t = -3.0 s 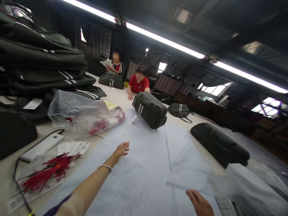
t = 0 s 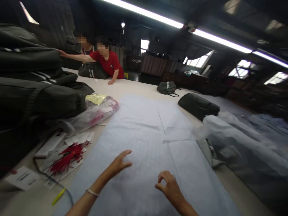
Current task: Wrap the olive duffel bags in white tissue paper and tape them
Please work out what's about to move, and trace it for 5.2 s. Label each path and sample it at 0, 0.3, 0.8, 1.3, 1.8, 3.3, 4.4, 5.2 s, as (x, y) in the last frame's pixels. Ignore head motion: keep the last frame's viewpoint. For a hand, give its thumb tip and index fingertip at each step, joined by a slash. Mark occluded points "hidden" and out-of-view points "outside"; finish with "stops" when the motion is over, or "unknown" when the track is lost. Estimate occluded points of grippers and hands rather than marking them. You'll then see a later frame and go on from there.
white tissue paper sheet: (146, 156) (149, 158) (154, 153) (158, 152) (164, 136) (158, 124) (149, 119) (145, 119)
left hand: (131, 164)/(130, 152) (140, 195)/(146, 171) (141, 177)/(146, 171) (146, 188)/(140, 190) (156, 131)/(154, 124) (152, 126)/(152, 125) (140, 115)/(137, 116) (141, 116)/(139, 116)
right hand: (158, 184)/(158, 183) (153, 204)/(154, 179) (159, 183)/(156, 178) (174, 171)/(171, 175) (179, 141)/(184, 142) (161, 114)/(161, 114) (159, 115)/(159, 116) (151, 126)/(152, 121)

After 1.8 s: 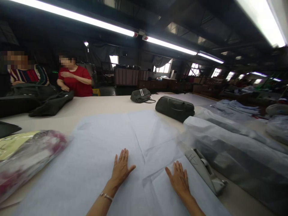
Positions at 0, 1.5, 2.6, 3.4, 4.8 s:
white tissue paper sheet: (144, 168) (138, 158) (120, 156) (112, 161) (92, 172)
left hand: (132, 163)/(127, 151) (123, 158)/(125, 155) (98, 150)/(96, 151) (99, 150)/(97, 151) unknown
right hand: (165, 167)/(173, 162) (135, 133)/(135, 133) (132, 135)/(133, 138) (123, 157)/(126, 147) (120, 147)/(122, 141)

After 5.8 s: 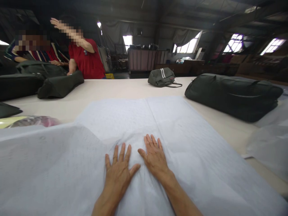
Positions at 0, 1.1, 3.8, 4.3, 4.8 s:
white tissue paper sheet: (97, 171) (99, 172) hidden hidden (119, 183)
piece of clear tape: hidden hidden outside hidden (240, 206)
right hand: (140, 149)/(145, 137) (144, 150)/(151, 140) outside unknown

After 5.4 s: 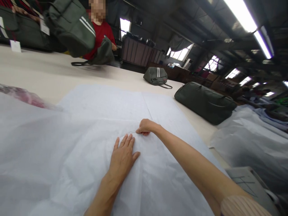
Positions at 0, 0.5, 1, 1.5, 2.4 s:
white tissue paper sheet: (101, 165) (102, 166) (105, 163) (106, 189) (134, 163)
piece of clear tape: (135, 132) (138, 131) (135, 130) (137, 122) (140, 108)
left hand: (135, 150)/(135, 139) (136, 150)/(135, 139) (136, 150)/(134, 139) (137, 149)/(135, 137) (141, 114)/(135, 109)
right hand: (137, 133)/(141, 134) (138, 131)/(147, 131) (136, 127)/(140, 118) (146, 208)/(143, 171) outside/(170, 198)

